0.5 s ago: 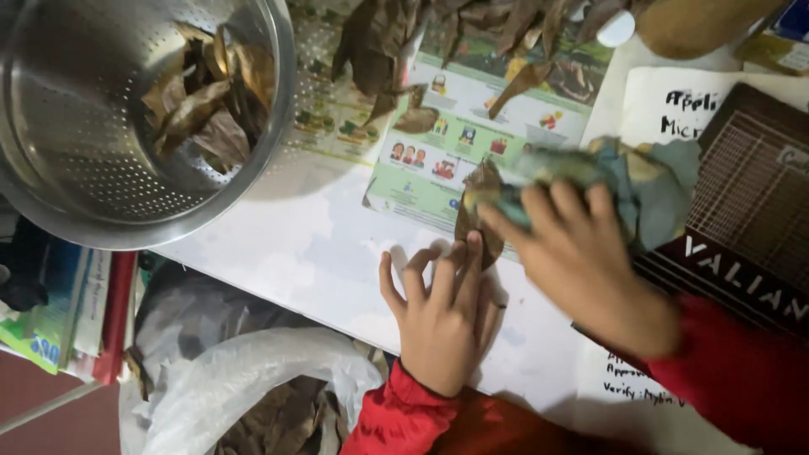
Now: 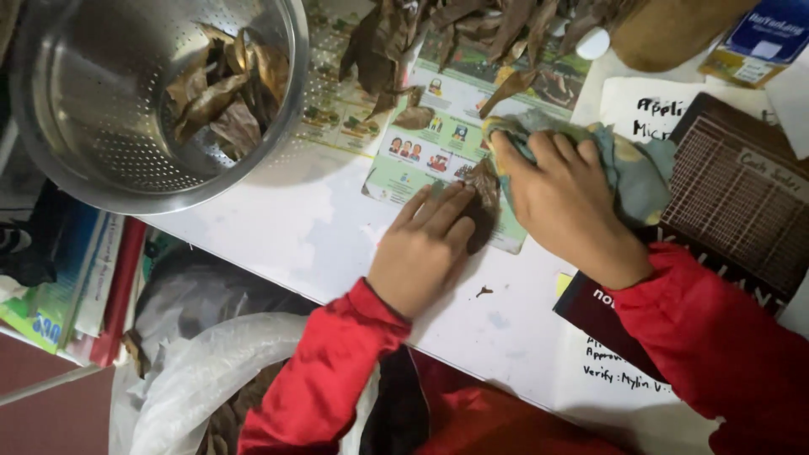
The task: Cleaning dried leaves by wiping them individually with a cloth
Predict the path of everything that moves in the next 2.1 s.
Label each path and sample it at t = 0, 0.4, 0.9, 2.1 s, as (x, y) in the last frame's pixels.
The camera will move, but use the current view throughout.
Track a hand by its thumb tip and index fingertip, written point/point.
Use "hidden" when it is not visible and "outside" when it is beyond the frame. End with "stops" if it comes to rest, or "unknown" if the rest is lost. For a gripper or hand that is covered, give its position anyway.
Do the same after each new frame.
blue-green and yellow cloth: (600, 162) (601, 164) (595, 163) (570, 158)
oval brown dried leaf: (480, 202) (469, 202) (459, 207) (463, 201)
left hand: (470, 241)/(467, 227) (452, 234)/(459, 207) (475, 256)/(453, 216) (470, 264)/(452, 226)
right hand: (521, 171)/(497, 135) (518, 181)/(493, 146) (531, 201)/(503, 156) (514, 192)/(482, 171)

